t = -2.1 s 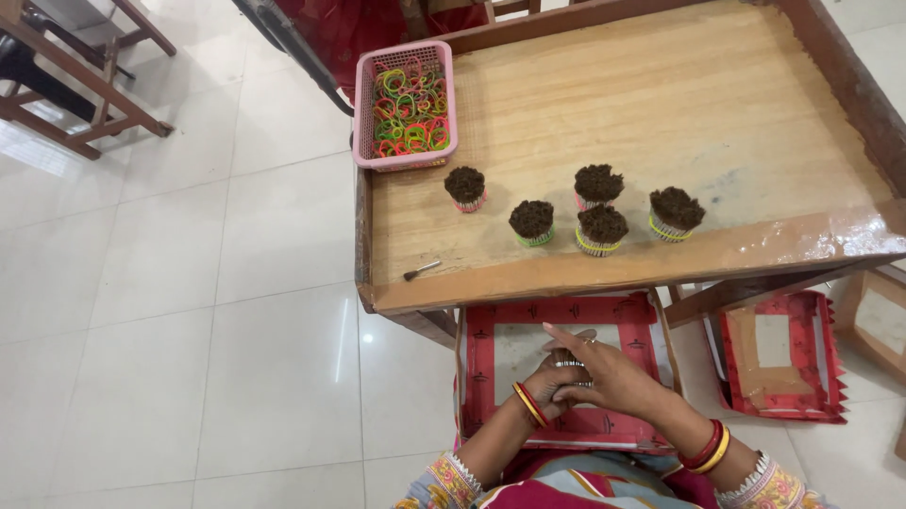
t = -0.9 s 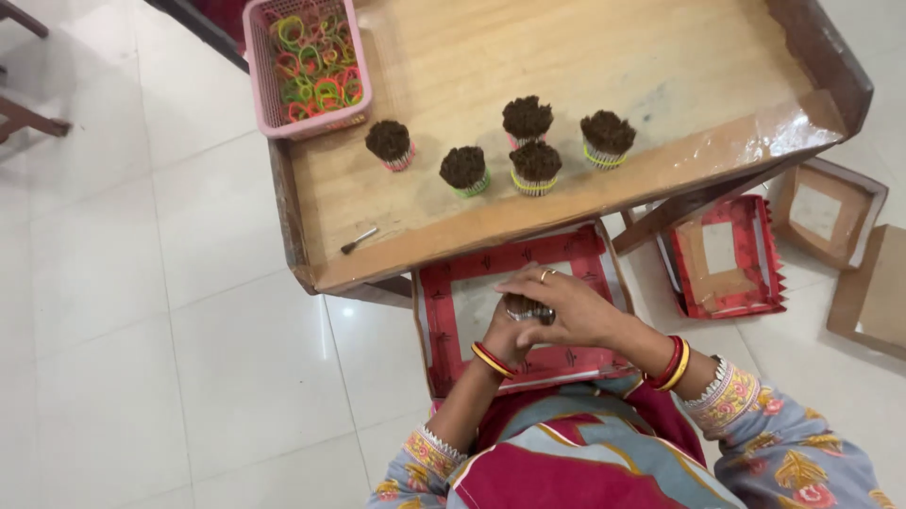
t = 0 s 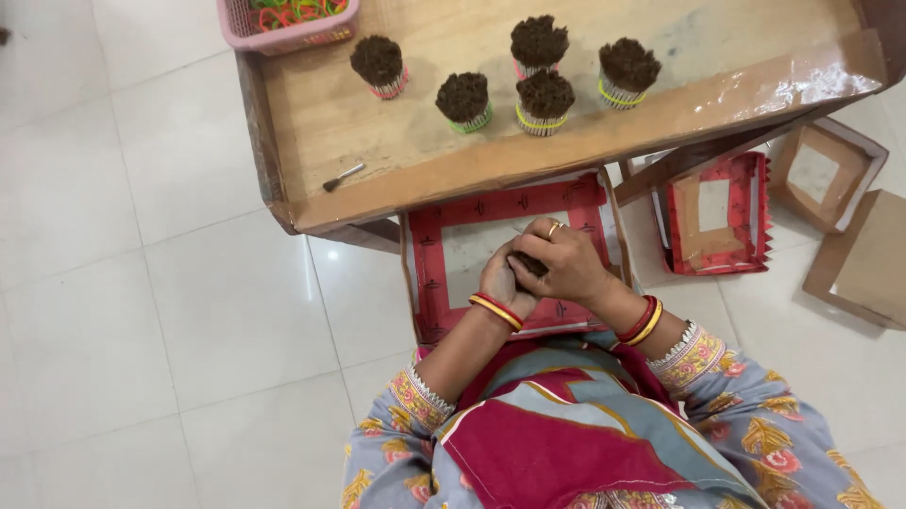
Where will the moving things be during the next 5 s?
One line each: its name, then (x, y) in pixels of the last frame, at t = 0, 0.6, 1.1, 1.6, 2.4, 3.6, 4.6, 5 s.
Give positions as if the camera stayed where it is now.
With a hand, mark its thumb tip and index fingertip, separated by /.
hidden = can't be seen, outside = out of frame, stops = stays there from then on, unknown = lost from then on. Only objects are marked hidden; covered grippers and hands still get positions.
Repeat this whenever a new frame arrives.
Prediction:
brush head bundle with green band: (529, 264) (562, 280) (560, 304) (577, 254) (563, 236) (548, 148) (509, 119) (506, 123)
brush head bundle with green band: (464, 102) (464, 102) (464, 102) (464, 102) (464, 102) (460, 87) (423, 87) (423, 87)
green rubber band: hidden hidden hidden hidden (581, 224) (543, 150) hidden hidden
left hand: (517, 238)/(541, 233) (335, 50)/(336, 40) outside (508, 199)/(509, 194) (580, 277)/(579, 214) (472, 116)/(480, 82) (528, 118)/(524, 91) (531, 126)/(537, 92)
right hand: (515, 260)/(517, 247) (563, 247)/(553, 257) (551, 273)/(547, 286) (579, 210)/(565, 227) (570, 196)/(558, 204) (544, 114)/(540, 125) (557, 214)/(539, 199) (549, 226)/(547, 212)

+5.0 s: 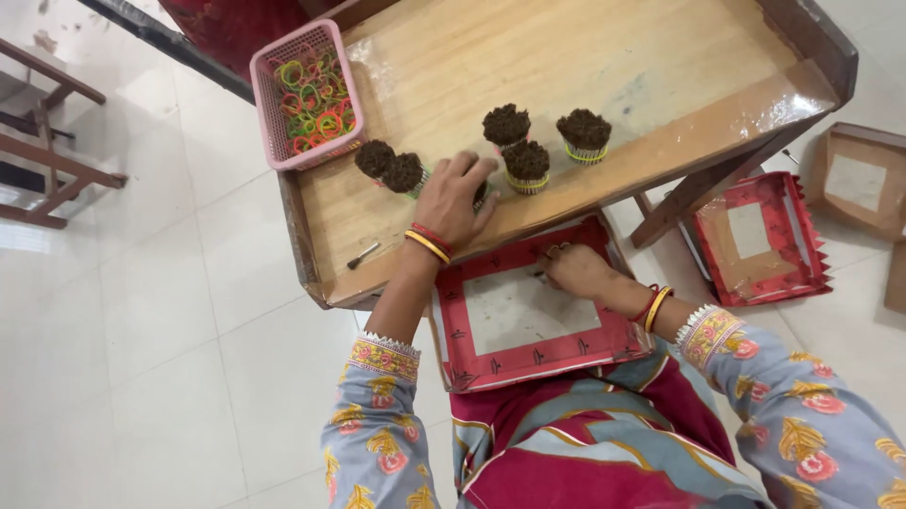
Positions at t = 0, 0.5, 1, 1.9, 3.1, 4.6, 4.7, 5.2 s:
brush head bundle with green band: (478, 192) (471, 188) (471, 188) (476, 173) (490, 172) (458, 186) stops
brush head bundle with yellow band: (527, 165) (527, 165) (527, 165) (527, 165) (527, 165) (556, 156) (563, 154) (576, 154)
brush head bundle with yellow band: (585, 134) (585, 134) (585, 134) (585, 134) (585, 134) (585, 134) (585, 134) (608, 104)
small brush head: (541, 274) (507, 234) hidden hidden hidden hidden hidden hidden
left hand: (495, 194)/(494, 166) (507, 239)/(508, 235) (444, 181)/(439, 183) (485, 187)/(467, 146) (504, 185)/(496, 144) (568, 163)/(557, 137) (572, 169)/(560, 142) (587, 164)/(574, 129)
right hand: (547, 275)/(543, 263) (519, 239)/(526, 218) (490, 216)/(494, 208) (525, 187)/(524, 178) (523, 177)/(526, 170) (620, 110)/(657, 65) (620, 110)/(655, 67) (589, 111)/(631, 56)

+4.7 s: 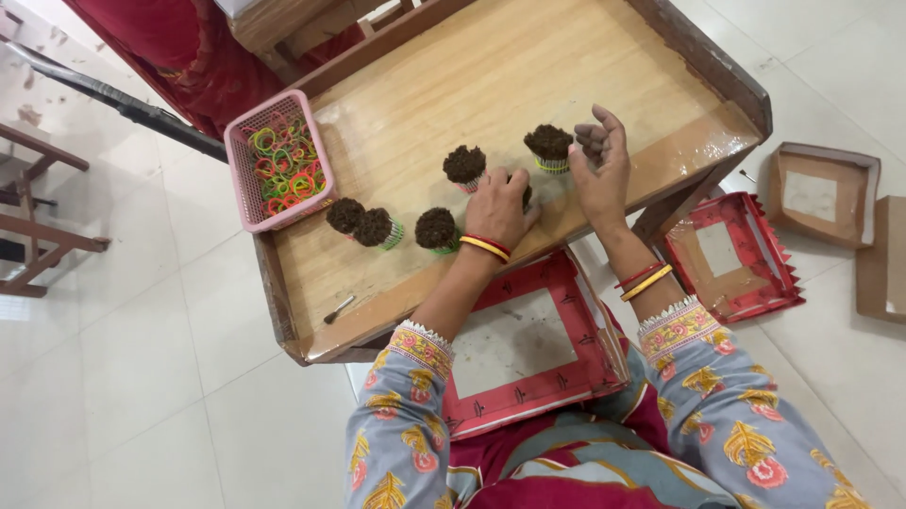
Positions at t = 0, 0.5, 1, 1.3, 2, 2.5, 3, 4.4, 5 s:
left hand: (537, 206)/(522, 184) (549, 201)/(533, 171) (571, 158)/(558, 138) (576, 156)/(564, 124) (502, 221)/(506, 210) (486, 188)/(483, 183) (482, 204)/(481, 200) (511, 233)/(514, 223) (506, 216)/(503, 215)
right hand: (572, 149)/(597, 110) (544, 154)/(573, 103) (625, 131)/(629, 107) (608, 136)/(619, 109) (545, 211)/(544, 199) (535, 221)/(536, 210) stops

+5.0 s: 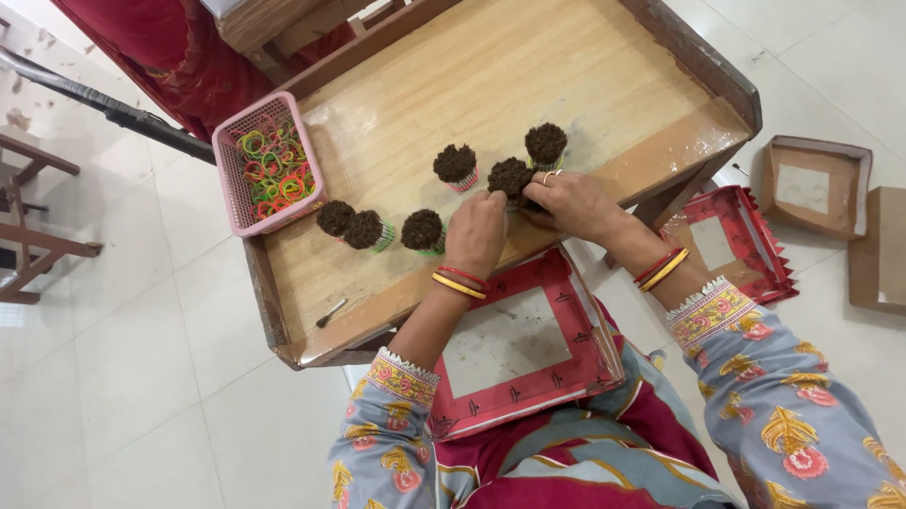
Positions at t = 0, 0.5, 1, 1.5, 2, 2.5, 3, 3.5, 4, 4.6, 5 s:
brush head bundle with green band: (423, 232) (423, 232) (431, 228) (448, 221) (443, 227) (440, 225) (433, 236) stops
brush head bundle with yellow band: (510, 180) (510, 180) (505, 183) (472, 204) (477, 206) (469, 206) (462, 217) stops
brush head bundle with pink band: (456, 167) (456, 167) (456, 167) (456, 167) (456, 167) (435, 191) (429, 198) stops
green rubber band: hidden hidden hidden hidden hidden hidden hidden hidden (440, 207) (445, 186) (444, 191)
left hand: (502, 210)/(499, 209) (531, 213)/(513, 196) (461, 228)/(413, 182) (462, 237)/(426, 191) (398, 229)/(373, 186) (478, 252)/(424, 167) (406, 177)/(387, 148) (278, 173)/(281, 172) (354, 203)/(364, 204) (419, 203)/(420, 209) (425, 194)/(425, 197)
right hand: (530, 213)/(534, 201) (527, 213)/(531, 198) (519, 210)/(520, 156) (488, 225)/(479, 154) (491, 131)/(482, 108) (474, 140)/(448, 131) (492, 140)/(455, 132) (475, 163)/(465, 139) (501, 125)/(493, 134) (472, 164)/(471, 176) (471, 166)/(470, 175)

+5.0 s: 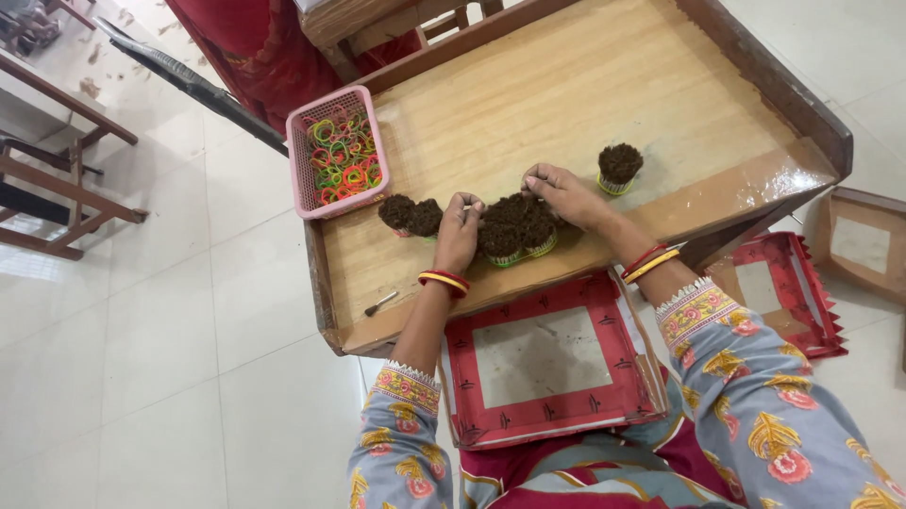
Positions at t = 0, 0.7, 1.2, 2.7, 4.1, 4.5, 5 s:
large bunch of brush heads: hidden (520, 222) (531, 219) (489, 204) (525, 206) (524, 203) (531, 197)
green and yellow rubber bands: hidden hidden hidden (543, 166) (560, 179) hidden hidden
left hand: (480, 203)/(479, 206) (522, 214)/(514, 178) (546, 250)/(541, 205) (464, 194)/(476, 183) (536, 249)/(488, 168) (553, 218)/(498, 155) (557, 223)/(530, 177)
right hand: (528, 182)/(526, 190) (563, 194)/(552, 185) (568, 201)/(563, 194) (549, 158)/(544, 159) (542, 238)/(551, 189) (561, 214)/(551, 192) (572, 196)/(564, 190)

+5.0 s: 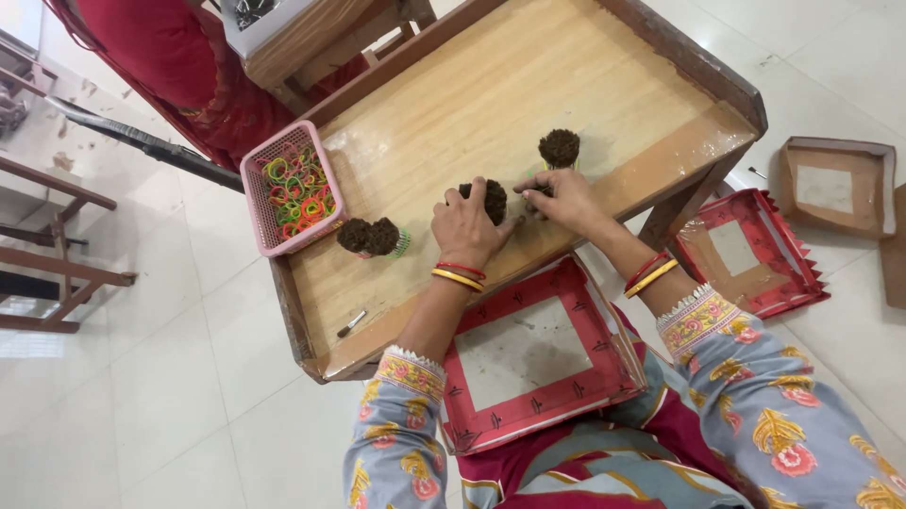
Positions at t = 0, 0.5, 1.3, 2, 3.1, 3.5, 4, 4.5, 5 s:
brush head bundle with green band: (385, 238) (385, 238) (385, 238) (385, 238) (385, 238) (385, 238) (385, 238) (388, 244) (373, 222)
large bunch of brush heads: (486, 202) (476, 213) (456, 223) (442, 214) (471, 209) (467, 209) (464, 221) (465, 222) (473, 211)
green and yellow rubber bands: hidden hidden hidden hidden hidden (498, 175) (498, 175) (522, 144) (488, 138)
left hand: (516, 223)/(481, 184) (500, 214)/(467, 186) (483, 217)/(442, 198) (424, 202)/(435, 190) (478, 225)/(416, 188) (492, 217)/(467, 183) (432, 217)/(426, 187) (421, 271)/(404, 245) (435, 184)/(418, 165)
right hand: (526, 194)/(518, 189) (510, 196)/(507, 204) (487, 202)/(492, 197) (532, 134)/(530, 125) (495, 222)/(493, 164) (531, 158)/(498, 157) (521, 171)/(509, 156) (517, 176)/(507, 161) (487, 154)/(477, 137)

